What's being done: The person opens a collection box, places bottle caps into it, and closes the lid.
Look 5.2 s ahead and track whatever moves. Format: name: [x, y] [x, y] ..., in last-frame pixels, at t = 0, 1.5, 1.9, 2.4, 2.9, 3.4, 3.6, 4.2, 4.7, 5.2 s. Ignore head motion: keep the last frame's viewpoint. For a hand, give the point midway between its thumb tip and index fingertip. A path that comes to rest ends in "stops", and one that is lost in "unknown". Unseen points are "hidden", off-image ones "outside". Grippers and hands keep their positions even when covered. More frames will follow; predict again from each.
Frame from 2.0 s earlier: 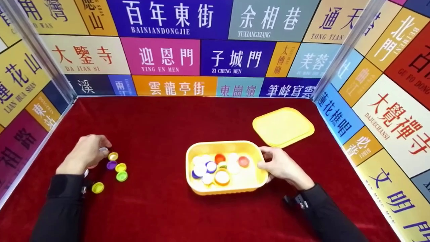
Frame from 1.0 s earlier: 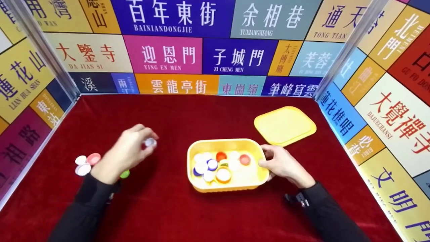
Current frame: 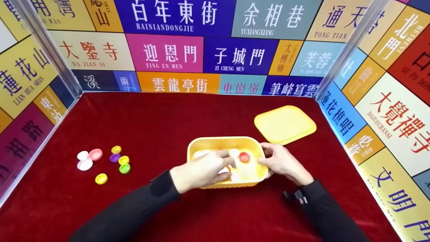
golden yellow bottle cap: [116, 150] hidden hidden [117, 150] [119, 148] [121, 146] [131, 140] [208, 151] [214, 161] [219, 172]
left hand: [237, 168] [131, 138] [124, 143] [123, 146] [127, 146] [131, 142] [142, 136] [218, 149] [234, 157] [219, 155]

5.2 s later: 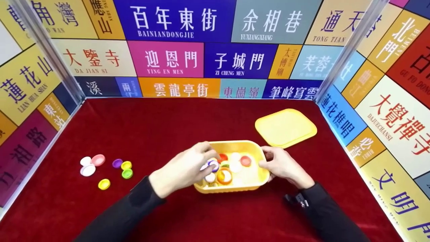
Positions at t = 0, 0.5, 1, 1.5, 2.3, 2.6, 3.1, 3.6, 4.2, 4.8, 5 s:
yellow bottle cap: [126, 165] [126, 165] hidden hidden [129, 161] [134, 154] [182, 145] [212, 161] [246, 179] stops
left hand: [221, 160] [181, 148] [144, 152] [136, 159] [139, 160] [146, 153] [191, 143] [237, 159] [249, 168] [231, 154] [220, 148]

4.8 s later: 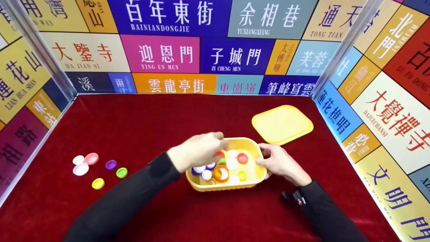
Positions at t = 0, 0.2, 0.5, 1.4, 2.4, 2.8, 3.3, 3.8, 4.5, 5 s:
small white bottle cap: [79, 160] [79, 160] [79, 160] hidden [79, 164] [79, 161] [114, 150] [149, 139] [229, 164] [233, 172]
left hand: [228, 151] [217, 145] [188, 133] [107, 143] [87, 157] [85, 156] [106, 140] [160, 134] [236, 161] [238, 162]

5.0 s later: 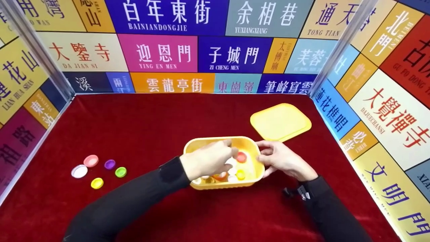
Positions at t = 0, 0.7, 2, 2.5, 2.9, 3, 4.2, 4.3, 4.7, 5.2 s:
pink bottle cap: [91, 161] [91, 161] hidden [91, 159] [90, 157] [91, 156] [164, 140] [173, 140] [200, 146] [234, 156]
left hand: [237, 160] [211, 146] [111, 149] [103, 156] [103, 156] [103, 155] [174, 136] [183, 136] [210, 143] [238, 153]

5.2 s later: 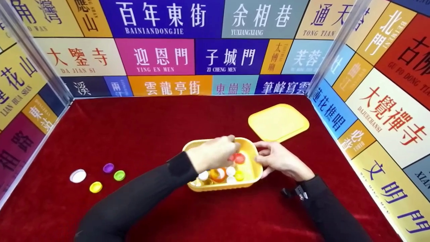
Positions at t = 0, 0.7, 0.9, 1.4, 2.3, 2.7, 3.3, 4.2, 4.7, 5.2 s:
pink bottle cap: [232, 157] [240, 168] stops
large white bottle cap: [78, 176] [78, 176] [78, 176] [78, 176] [78, 176] [78, 176] [78, 176] [87, 156] [111, 146] [163, 139]
left hand: [236, 154] [240, 158] [237, 158] [229, 151] [161, 140] [122, 143] [94, 163] [96, 153] [121, 143] [173, 136]

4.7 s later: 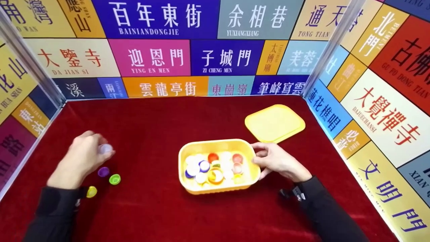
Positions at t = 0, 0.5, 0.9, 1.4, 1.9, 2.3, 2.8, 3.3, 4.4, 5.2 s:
large white bottle cap: [105, 149] [159, 142] [196, 150] [204, 156] stops
purple bottle cap: [103, 172] [103, 172] [103, 172] [103, 172] [103, 172] [103, 172] [103, 172] hidden [104, 166] [149, 152]
left hand: [115, 146] [169, 139] [204, 148] [214, 153] [212, 151] [211, 149] [184, 144] [132, 156] [115, 164] [159, 148]

